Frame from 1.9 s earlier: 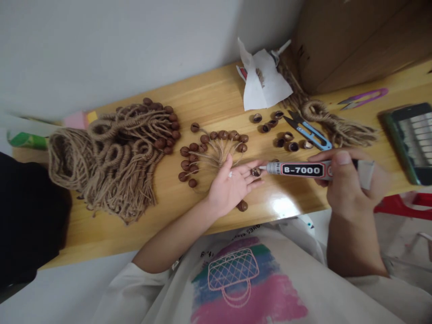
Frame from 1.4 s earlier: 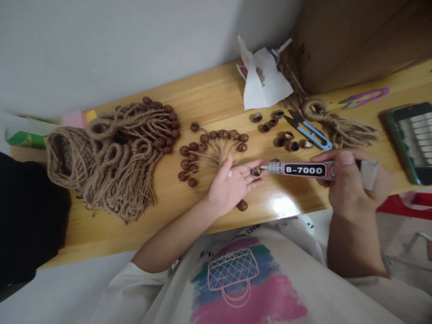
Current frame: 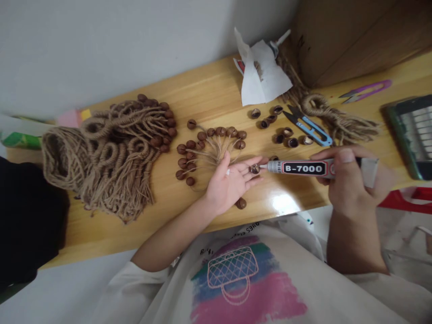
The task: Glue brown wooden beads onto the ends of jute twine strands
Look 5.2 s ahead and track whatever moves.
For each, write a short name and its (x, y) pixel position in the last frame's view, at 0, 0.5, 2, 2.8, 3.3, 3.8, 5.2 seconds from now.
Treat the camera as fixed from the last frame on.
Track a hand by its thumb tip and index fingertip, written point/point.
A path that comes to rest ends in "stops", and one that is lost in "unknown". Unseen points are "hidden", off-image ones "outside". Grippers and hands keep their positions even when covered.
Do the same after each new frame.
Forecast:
B-7000 glue tube: (313, 167) (313, 168) (315, 170) (315, 168) (314, 168) hidden (287, 153)

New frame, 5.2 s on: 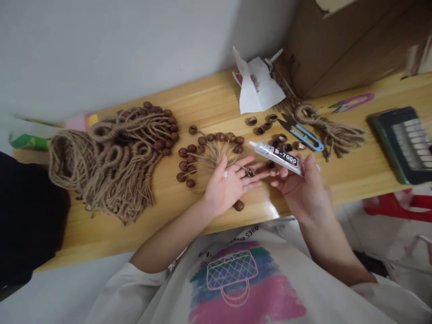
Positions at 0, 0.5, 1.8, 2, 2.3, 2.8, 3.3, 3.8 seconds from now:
B-7000 glue tube: (281, 157) (302, 157) (348, 160) (365, 157) (375, 153) outside hidden hidden
hollow brown wooden bead: (250, 172) (244, 167) (258, 176) stops
left hand: (225, 155)/(257, 157) (226, 153)/(255, 149) (260, 179)/(265, 172) (281, 156)/(265, 145) (273, 148)/(271, 142) unknown
right hand: (312, 152)/(289, 156) (335, 155)/(308, 156) (383, 157)/(351, 158) (402, 152)/(369, 156) (411, 146)/(380, 150) outside unknown

